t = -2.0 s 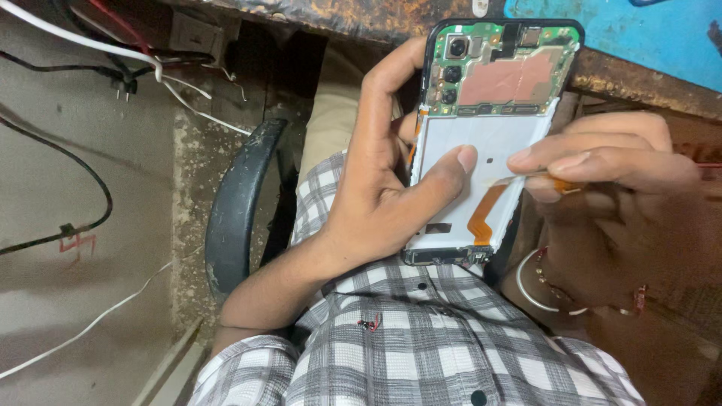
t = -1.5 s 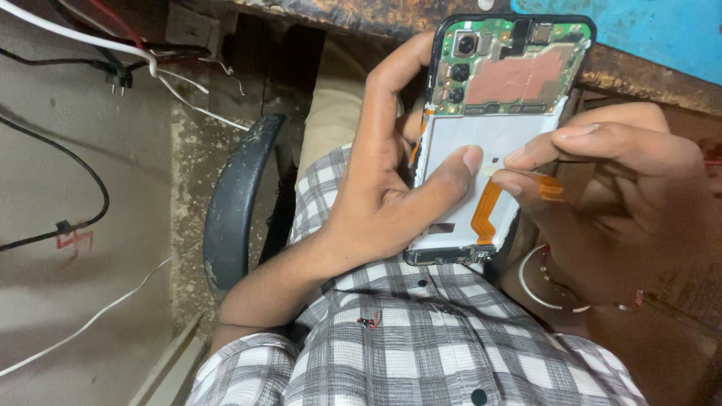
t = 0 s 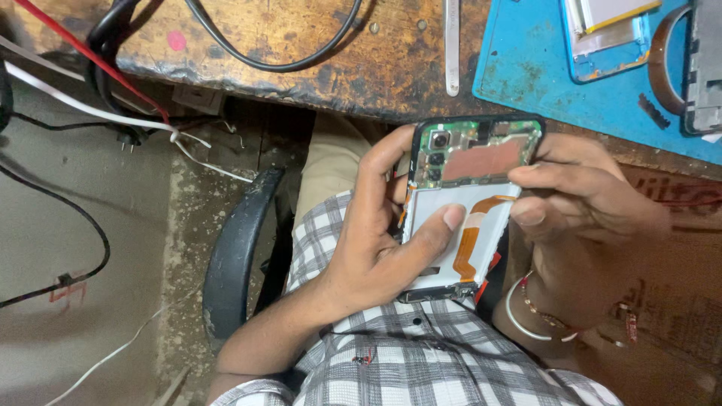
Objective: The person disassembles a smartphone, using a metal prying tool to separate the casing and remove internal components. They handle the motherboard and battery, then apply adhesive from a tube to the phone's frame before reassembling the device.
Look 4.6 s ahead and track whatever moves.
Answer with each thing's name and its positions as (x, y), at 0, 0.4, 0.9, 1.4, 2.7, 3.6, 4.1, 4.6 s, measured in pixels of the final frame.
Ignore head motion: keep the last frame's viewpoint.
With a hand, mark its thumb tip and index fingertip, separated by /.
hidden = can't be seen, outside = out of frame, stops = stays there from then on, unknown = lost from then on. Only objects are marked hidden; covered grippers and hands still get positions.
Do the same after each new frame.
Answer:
opened smartphone with green circuit board: (465, 205) (452, 195) (459, 199) (459, 202) (457, 196) (492, 176) (473, 182) (453, 190)
left hand: (454, 215)/(417, 134) (440, 203)/(400, 127) (453, 219)/(407, 136) (447, 221)/(413, 138) (448, 220)/(412, 141) (474, 233)/(438, 126) (465, 215)/(438, 136) (454, 205)/(416, 129)
right hand: (517, 204)/(529, 175) (489, 240)/(501, 211) (490, 204)/(510, 190) (507, 194)/(516, 179) (503, 181)/(554, 145) (534, 179)/(551, 144) (508, 188)/(526, 149) (493, 201)/(518, 178)

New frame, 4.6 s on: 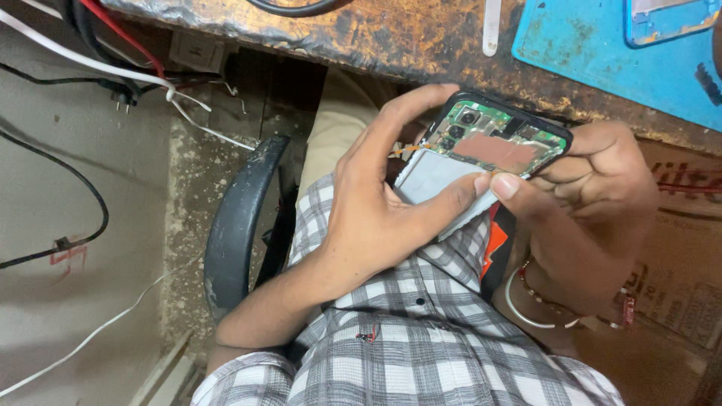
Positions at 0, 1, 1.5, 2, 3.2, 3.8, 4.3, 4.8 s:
opened smartphone with green circuit board: (476, 164) (496, 158) (485, 152) (472, 164) (475, 180) (484, 189) (466, 188) (492, 184)
left hand: (479, 179)/(442, 91) (473, 194)/(442, 100) (478, 181)/(454, 133) (476, 172)/(453, 126) (484, 189)/(458, 150) (492, 202)/(472, 161) (480, 195)/(483, 152) (470, 215)/(461, 133)
right hand: (519, 177)/(550, 152) (539, 166)/(577, 121) (523, 159)/(555, 105) (513, 156)/(568, 88) (526, 166)/(556, 117) (533, 181)/(567, 130) (513, 177)/(541, 129) (541, 166)/(570, 125)

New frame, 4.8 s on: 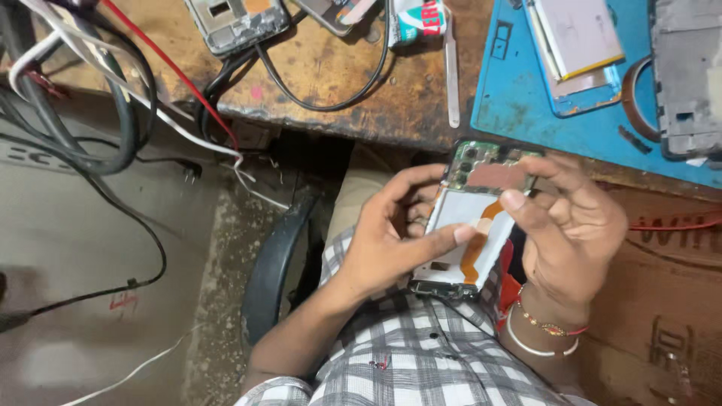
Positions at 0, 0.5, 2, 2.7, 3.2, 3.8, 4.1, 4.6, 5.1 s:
opened smartphone with green circuit board: (474, 218) (476, 233) (413, 214) (413, 202) (387, 242) (386, 217) (373, 223) (366, 246) (351, 255)
left hand: (457, 239)/(447, 181) (323, 151)/(406, 127) (394, 181)/(390, 155) (372, 168)/(367, 139) (306, 242)/(349, 151) (316, 226)/(331, 154) (312, 217)/(328, 151) (301, 229)/(315, 153) (289, 243)/(300, 166)
right hand: (511, 203)/(526, 173) (520, 201)/(534, 162) (454, 238)/(479, 166) (421, 259)/(484, 183) (428, 300)/(448, 189) (436, 284)/(456, 191) (536, 185)/(563, 147) (442, 52)/(463, 4) (414, 37)/(446, 24)

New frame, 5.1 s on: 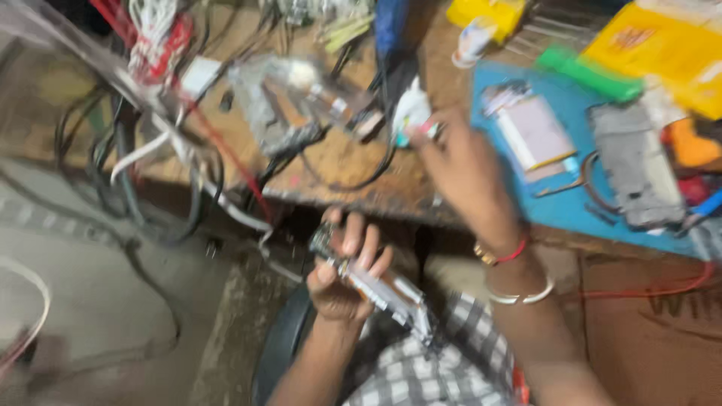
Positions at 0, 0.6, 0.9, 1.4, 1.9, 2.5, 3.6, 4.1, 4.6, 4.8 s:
opened smartphone with green circuit board: (372, 285) (359, 282) (352, 281) (365, 279) (367, 282) (369, 280) (353, 269) (362, 270) (379, 276) (379, 277)
white and teal glue tube: (414, 116) (474, 132) (485, 187) (521, 187) (568, 239) (541, 239) (468, 259) (464, 245) (460, 233) (460, 235)
left hand: (325, 272)/(335, 216) (328, 269)/(326, 226) (323, 274)/(321, 229) (319, 270)/(328, 214) (317, 270)/(328, 211) (321, 270)/(325, 215) (349, 274)/(324, 233) (361, 266)/(331, 228) (385, 276)/(358, 233) (384, 277)/(359, 233)
right hand: (416, 136)/(436, 129) (488, 168)/(480, 159) (485, 201)/(478, 183) (556, 189)/(523, 143) (597, 218)/(561, 220) (597, 242)/(561, 211) (401, 282)/(456, 258) (411, 278)/(462, 241) (419, 275)/(458, 216) (420, 275)/(455, 223)

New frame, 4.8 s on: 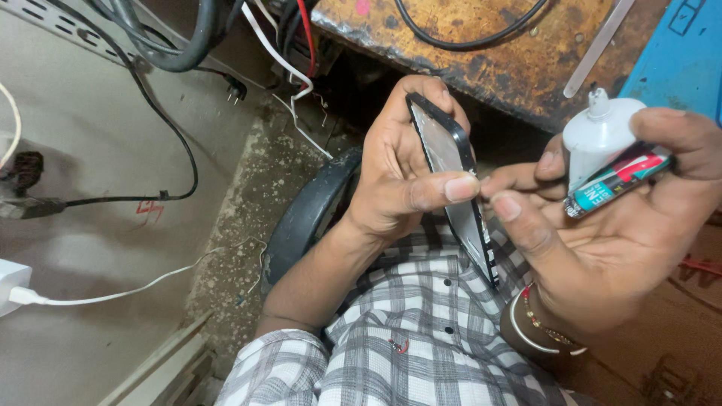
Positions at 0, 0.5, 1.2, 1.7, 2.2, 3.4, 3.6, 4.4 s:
opened smartphone with green circuit board: (455, 186) (429, 172) (423, 177) (479, 227) (478, 202) (463, 188) (465, 191) (425, 173)
white and teal glue tube: (607, 152) (541, 237) (546, 232) (553, 194) (518, 182) (495, 155) (501, 174) (468, 146)
left hand: (464, 189)/(440, 111) (415, 157)/(390, 89) (418, 188)/(392, 95) (477, 270)/(468, 165) (491, 216)/(457, 129) (514, 217)/(447, 112) (507, 234)/(448, 131) (431, 181)/(367, 56)
right hand: (516, 197)/(638, 131) (522, 256)/(561, 214) (521, 252)/(566, 213) (523, 206)/(594, 169) (537, 204)/(568, 178) (535, 196)/(539, 186) (539, 224)/(535, 219) (527, 181)/(520, 203)

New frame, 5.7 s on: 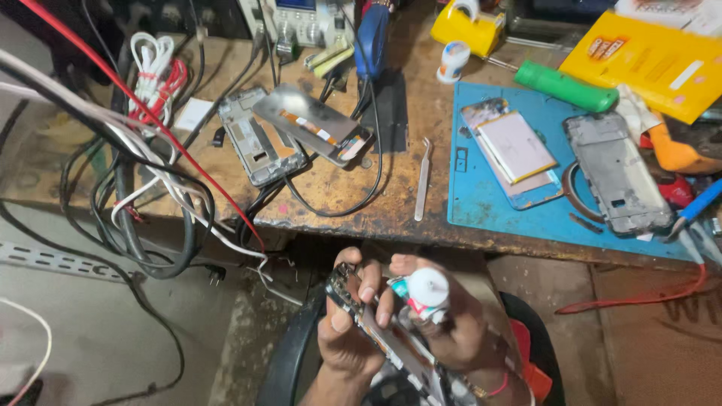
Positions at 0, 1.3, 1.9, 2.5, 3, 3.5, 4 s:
opened smartphone with green circuit board: (381, 335) (351, 306) (351, 306) (351, 304) (351, 306) (351, 301) (349, 300)
white and teal glue tube: (424, 294) (465, 336) (446, 334) (474, 319) (432, 331) (420, 328) (427, 332)
left hand: (341, 312)/(357, 248) (338, 305)/(319, 249) (337, 308)/(320, 250) (342, 306)/(321, 250) (353, 311)/(323, 252) stops
right hand: (410, 313)/(404, 269) (466, 366)/(477, 320) (446, 353)/(460, 325) (461, 338)/(477, 321) (432, 350)/(444, 315) (421, 344)/(437, 316) (430, 346)/(440, 323)

